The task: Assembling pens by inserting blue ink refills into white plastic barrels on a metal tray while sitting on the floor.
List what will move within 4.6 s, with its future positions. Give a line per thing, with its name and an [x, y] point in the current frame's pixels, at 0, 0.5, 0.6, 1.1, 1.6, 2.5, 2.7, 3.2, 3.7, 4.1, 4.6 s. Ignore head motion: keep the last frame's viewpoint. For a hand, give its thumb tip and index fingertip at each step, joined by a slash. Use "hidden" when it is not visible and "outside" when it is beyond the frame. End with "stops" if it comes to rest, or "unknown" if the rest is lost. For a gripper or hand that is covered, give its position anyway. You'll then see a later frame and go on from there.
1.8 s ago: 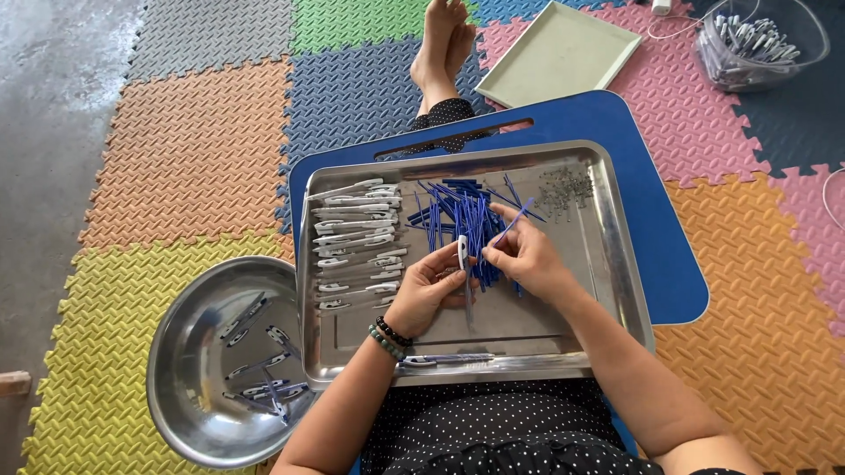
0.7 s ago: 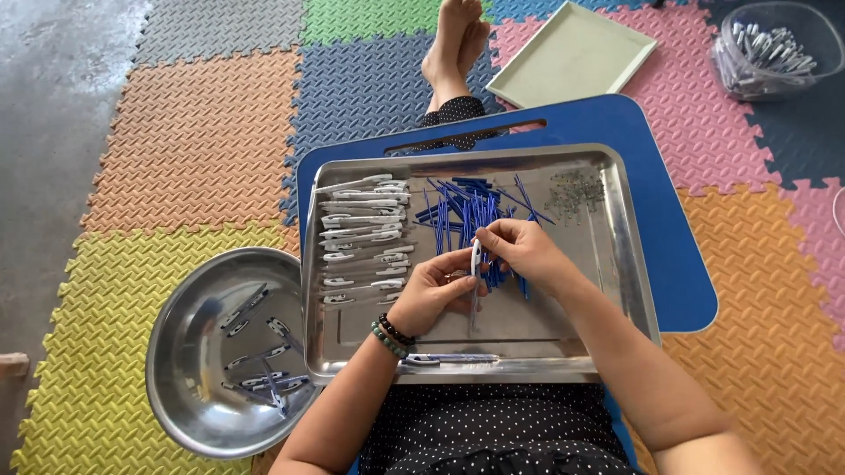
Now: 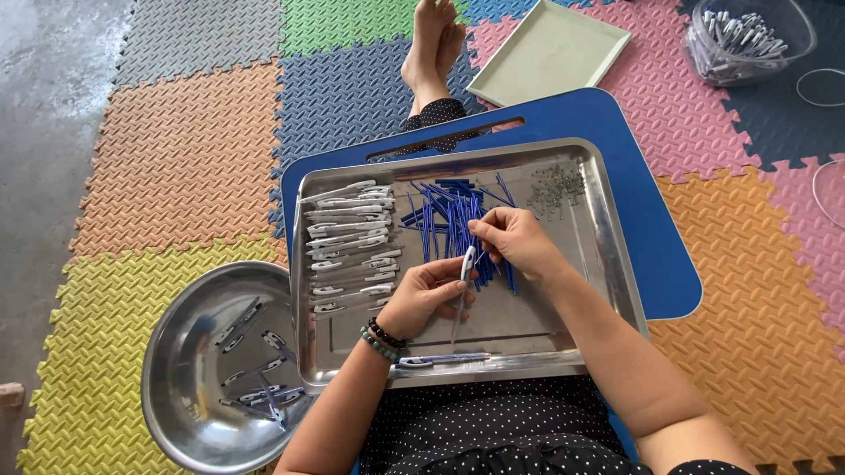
white and clear pen barrel: [463, 285] [465, 289] [468, 295] [433, 287] [416, 293] [395, 265] [345, 202] [352, 182] [362, 184] [360, 190] hidden
white and clear pen barrel: [442, 359] [442, 359] [442, 359] [442, 359] [442, 359] [442, 359] [442, 359] [442, 359] [442, 359] [457, 360] [473, 299]
blue ink refill: hidden hidden hidden hidden [472, 238] [549, 181] [591, 152] [471, 161] [515, 188] [540, 190] [517, 188]
left hand: [464, 286]/[468, 259] [465, 290]/[469, 262] [467, 296]/[472, 267] [435, 265]/[445, 254] [425, 268]/[435, 258] [395, 232]/[402, 218] [336, 192]/[331, 188] [340, 182]/[335, 173] [347, 184]/[350, 171] [456, 361]/[456, 345] [458, 312]/[464, 303]
right hand: [472, 223]/[481, 236] [471, 227]/[487, 238] [484, 213]/[497, 225] [469, 227]/[458, 250] [491, 215]/[481, 218] [523, 200]/[532, 192] [562, 170]/[570, 163] [485, 176]/[485, 172] [519, 193]/[518, 181] [536, 208]/[540, 201] [515, 206]/[521, 205]

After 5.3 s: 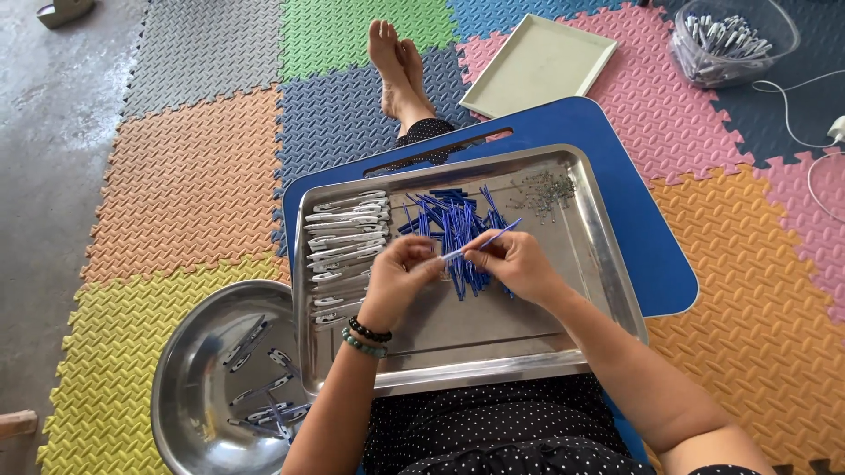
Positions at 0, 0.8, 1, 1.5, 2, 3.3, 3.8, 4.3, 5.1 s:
white and clear pen barrel: [441, 260] [428, 262] [443, 275] [450, 278] [450, 278] [466, 305] [458, 300] [459, 301] [344, 243]
blue ink refill: [492, 239] [495, 233] [481, 241] [480, 252] [476, 263] [490, 208] [490, 207] [490, 225] [565, 198]
left hand: [443, 265]/[433, 247] [411, 246]/[416, 229] [426, 252]/[436, 236] [451, 275]/[441, 240] [451, 277]/[436, 243] [469, 308]/[472, 273] [462, 302]/[464, 261] [462, 302]/[462, 260] [336, 238]/[300, 224]
right hand: [468, 257]/[465, 255] [464, 249]/[466, 246] [446, 256]/[449, 249] [452, 266]/[455, 258] [450, 271]/[454, 266] [498, 215]/[489, 222] [491, 220]/[488, 225] [488, 225]/[486, 230] [558, 196]/[562, 197]

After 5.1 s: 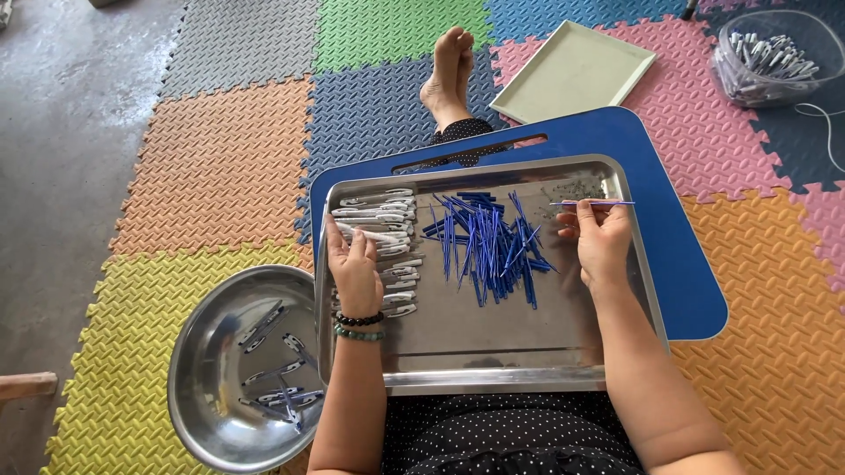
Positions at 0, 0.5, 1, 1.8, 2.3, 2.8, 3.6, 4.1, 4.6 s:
bunch of white and blue pens: [280, 373] [280, 373] [285, 369] [283, 336] [300, 327] [292, 317] [217, 314] [499, 342] [502, 325]
left hand: [361, 229]/[325, 213] [233, 290]/[214, 274] [293, 376]/[243, 397] [321, 342]/[274, 356] [305, 327]/[305, 307] [301, 342]/[284, 326] [236, 310]/[221, 314] [486, 348]/[488, 327] [516, 354]/[517, 297]
right hand: [586, 201]/[590, 202] [586, 203]/[598, 199] [588, 193]/[589, 191] [593, 197]/[597, 196] [585, 206]/[590, 206] [581, 205]/[582, 206] [714, 273]/[689, 325] unknown

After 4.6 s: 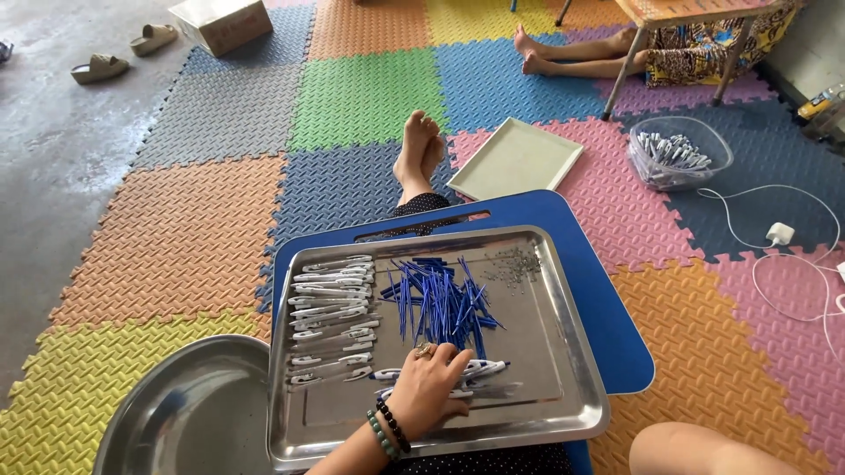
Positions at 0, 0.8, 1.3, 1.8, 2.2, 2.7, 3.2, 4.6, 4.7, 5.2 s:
blue ink refill: hidden outside outside [507, 171] [481, 250] [460, 287] [455, 294] [459, 280] [453, 286] [465, 293]
white and clear pen barrel: hidden hidden hidden [411, 343] [429, 297] [416, 308] [421, 313] [425, 315] [426, 316] [392, 301]
left hand: [470, 412]/[470, 354] [428, 416]/[422, 394] unknown

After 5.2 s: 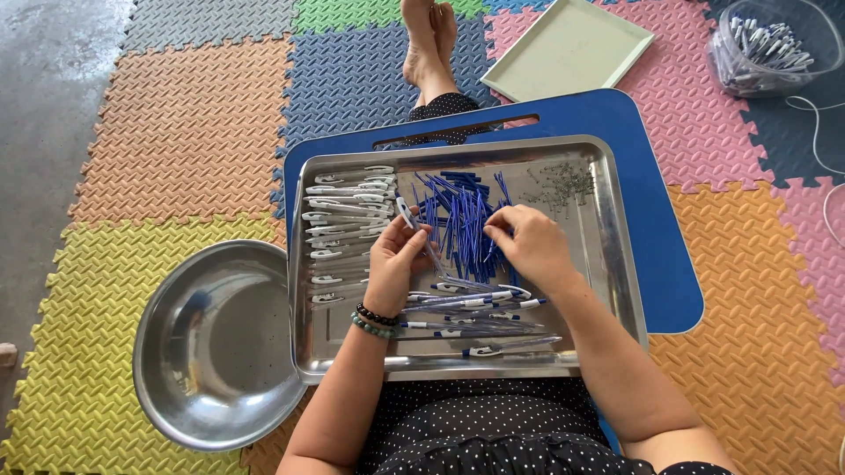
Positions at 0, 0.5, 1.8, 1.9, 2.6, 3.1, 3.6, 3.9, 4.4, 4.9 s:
blue ink refill: [500, 227] [512, 235] [487, 234] [484, 241] [486, 219] hidden hidden hidden hidden hidden
white and clear pen barrel: [419, 234] [426, 235] [456, 255] [456, 255] [453, 254] [467, 272] [464, 275] [462, 272] [465, 291] [437, 288]
left hand: [422, 232]/[417, 210] [433, 238]/[427, 212] [460, 259]/[452, 225] [461, 259]/[451, 225] [456, 256]/[448, 221] [472, 276]/[470, 239] [463, 286]/[472, 254] [463, 290]/[468, 257] [462, 310]/[464, 275] [444, 300]/[444, 268]
right hand: [488, 231]/[489, 230] [515, 246]/[518, 244] [458, 246]/[465, 239] [456, 248]/[463, 240] [479, 249]/[475, 204] [473, 218]/[473, 226] [483, 210]/[480, 219] [478, 210]/[484, 224] [488, 199]/[505, 221] [477, 212]/[487, 206]

